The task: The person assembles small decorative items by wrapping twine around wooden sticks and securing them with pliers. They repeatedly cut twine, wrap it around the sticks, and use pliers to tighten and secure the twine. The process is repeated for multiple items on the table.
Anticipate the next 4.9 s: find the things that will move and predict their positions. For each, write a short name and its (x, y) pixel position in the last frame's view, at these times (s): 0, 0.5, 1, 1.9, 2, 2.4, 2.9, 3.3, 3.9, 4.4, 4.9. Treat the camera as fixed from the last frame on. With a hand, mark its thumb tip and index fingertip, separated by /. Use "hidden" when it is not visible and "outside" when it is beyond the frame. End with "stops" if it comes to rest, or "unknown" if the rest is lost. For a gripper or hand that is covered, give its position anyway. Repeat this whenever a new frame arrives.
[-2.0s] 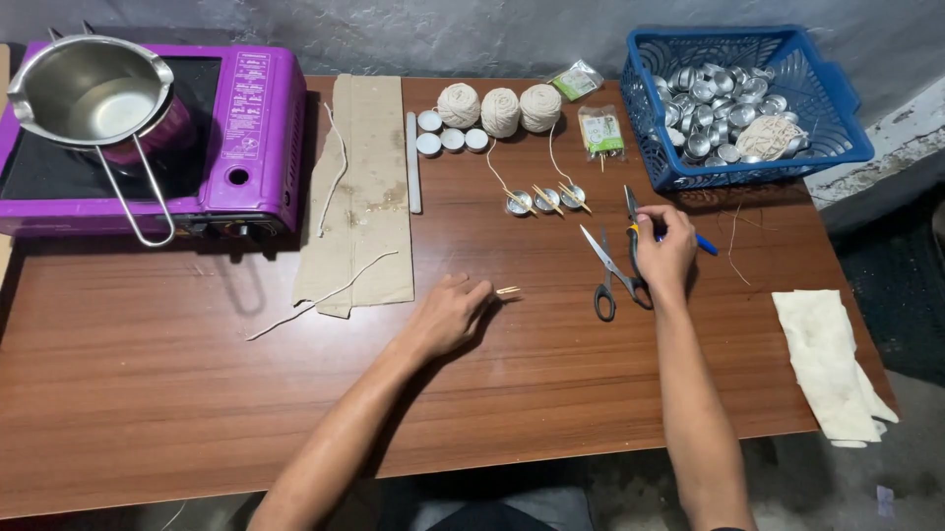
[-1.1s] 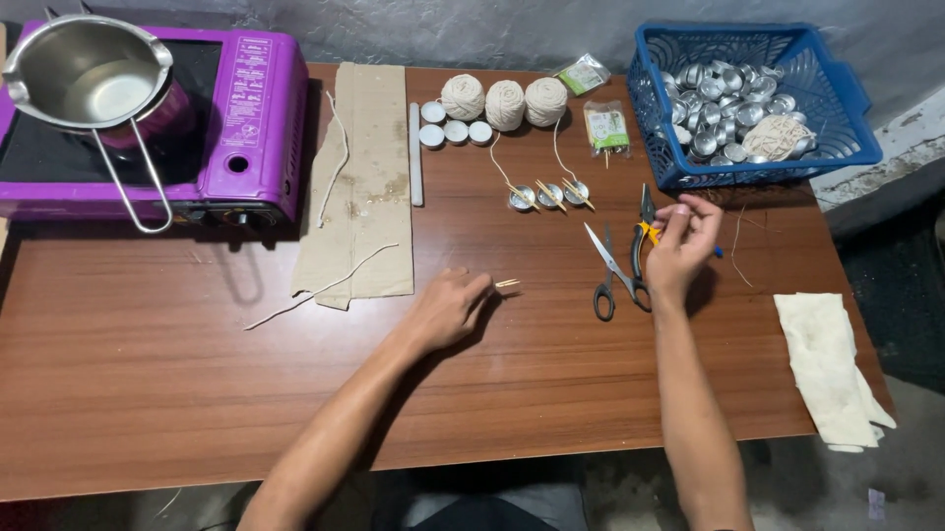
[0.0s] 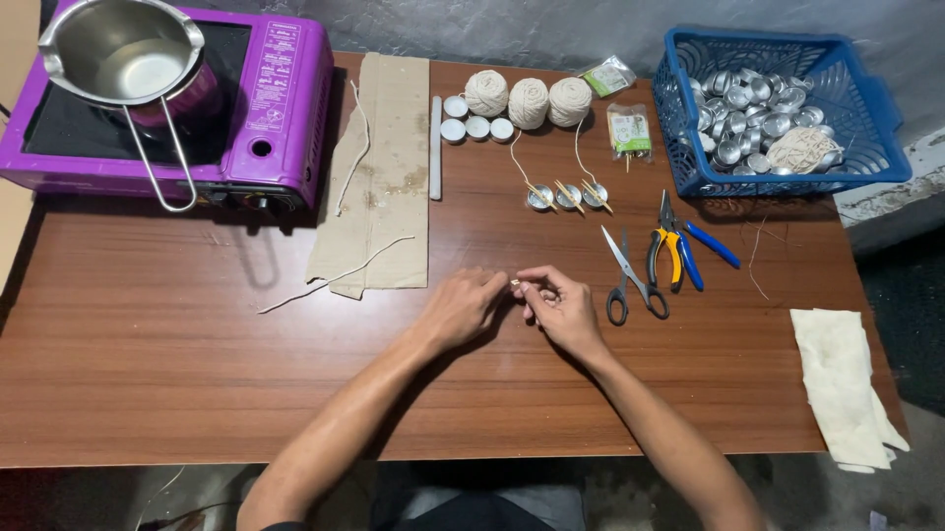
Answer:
right hand: (526, 286)/(517, 274) (525, 290)/(513, 276) (523, 292)/(512, 274) (524, 291)/(514, 273) (523, 292)/(515, 278) (526, 290)/(512, 278) (524, 293)/(517, 281) (521, 297)/(517, 290) (524, 289)/(515, 274) (522, 297)/(515, 286) (523, 297)/(522, 293)

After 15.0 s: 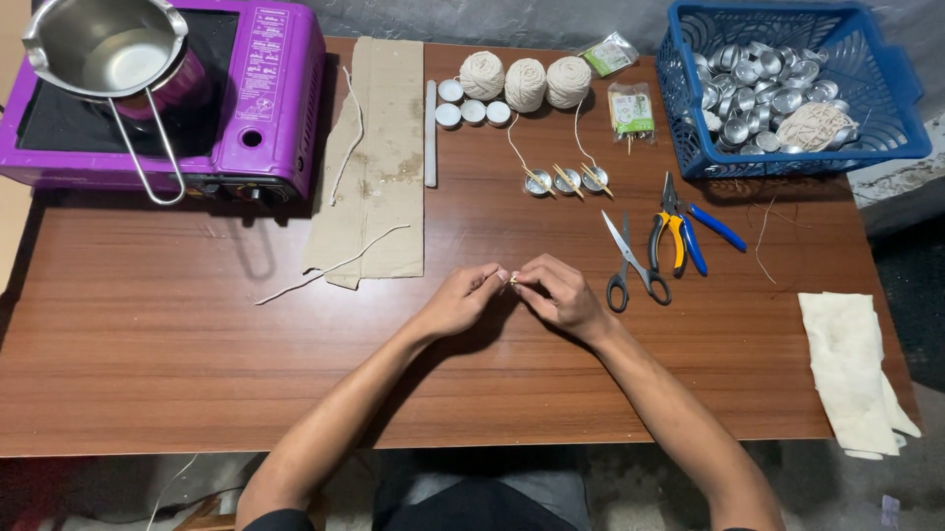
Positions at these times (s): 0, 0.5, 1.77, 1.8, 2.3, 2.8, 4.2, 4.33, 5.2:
right hand: (513, 287)/(513, 281) (512, 287)/(514, 286) (518, 286)/(516, 281) (517, 286)/(515, 284) (516, 287)/(511, 288) (515, 287)/(512, 286) (517, 293)/(515, 288) (518, 295)/(515, 294) (529, 283)/(542, 266)

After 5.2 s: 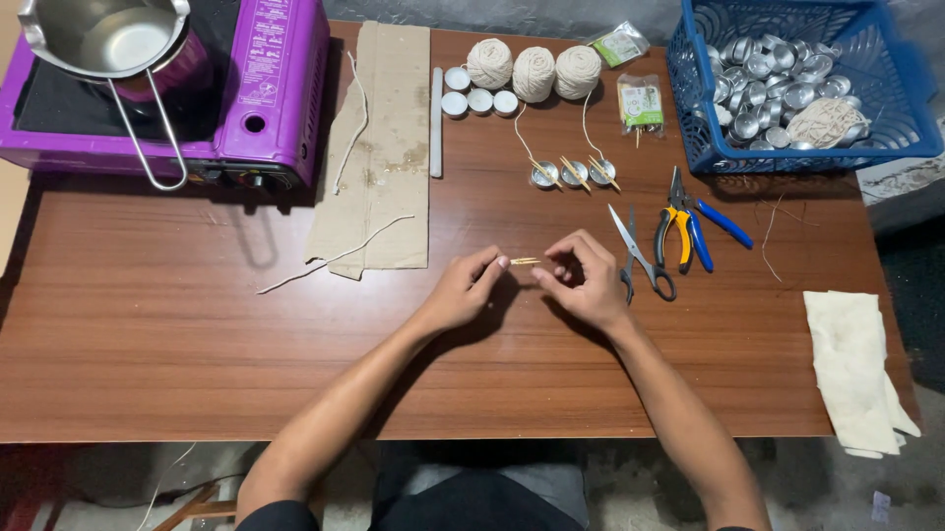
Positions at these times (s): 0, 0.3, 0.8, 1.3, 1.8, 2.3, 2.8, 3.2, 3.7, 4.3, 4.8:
pair of small wooden sticks: (518, 261) (523, 261) (523, 271) (523, 274) (524, 276) (523, 278) (526, 279) (527, 275) (526, 279) (531, 273) (535, 277)
left hand: (502, 261)/(500, 280) (510, 266)/(504, 281) (514, 275)/(507, 288) (514, 276)/(506, 288) (514, 279)/(507, 291) (517, 280)/(510, 290) (519, 283)/(511, 293) (521, 274)/(516, 285) (518, 281)/(512, 294) (518, 273)/(511, 292) (522, 274)/(516, 296)
right hand: (534, 271)/(548, 254) (530, 267)/(525, 260) (527, 269)/(523, 268) (528, 275)/(529, 265) (527, 277)/(530, 268) (525, 279)/(524, 268) (528, 280)/(528, 272) (525, 279)/(523, 266) (528, 282)/(528, 272) (572, 258)/(575, 248) (646, 272)/(666, 270)

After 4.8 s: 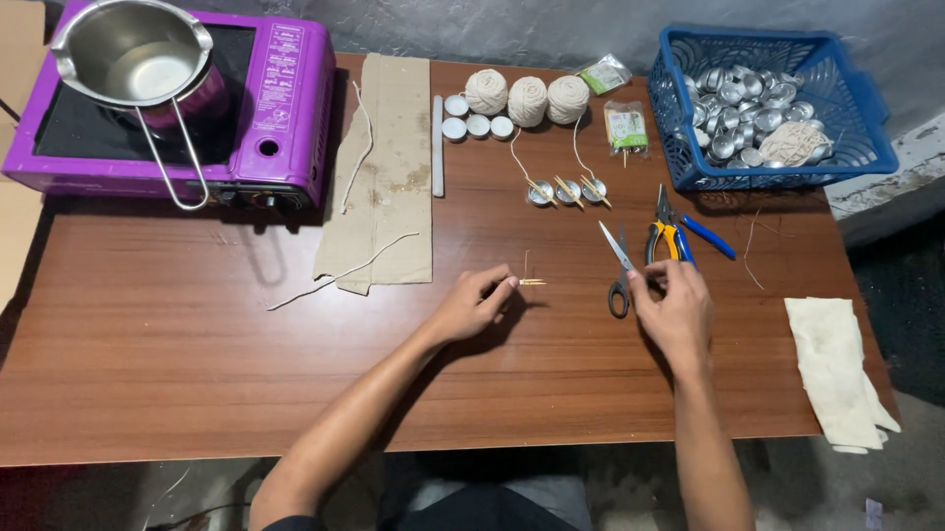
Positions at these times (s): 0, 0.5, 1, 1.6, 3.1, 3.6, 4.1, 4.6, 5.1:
blue-handled wire cutters: (691, 236) (693, 236) (727, 247) (583, 282) (577, 288) stops
left hand: (515, 280)/(509, 300) (516, 281)/(514, 300) (515, 279)/(504, 299) (518, 282)/(510, 295) (520, 289)/(511, 304) (520, 292)/(511, 303) stops
right hand: (631, 276)/(650, 275) (686, 272)/(696, 248) (730, 265)/(730, 265) (580, 276)/(615, 294) (573, 280)/(606, 298) (570, 282)/(599, 303) (575, 285)/(606, 301) stops

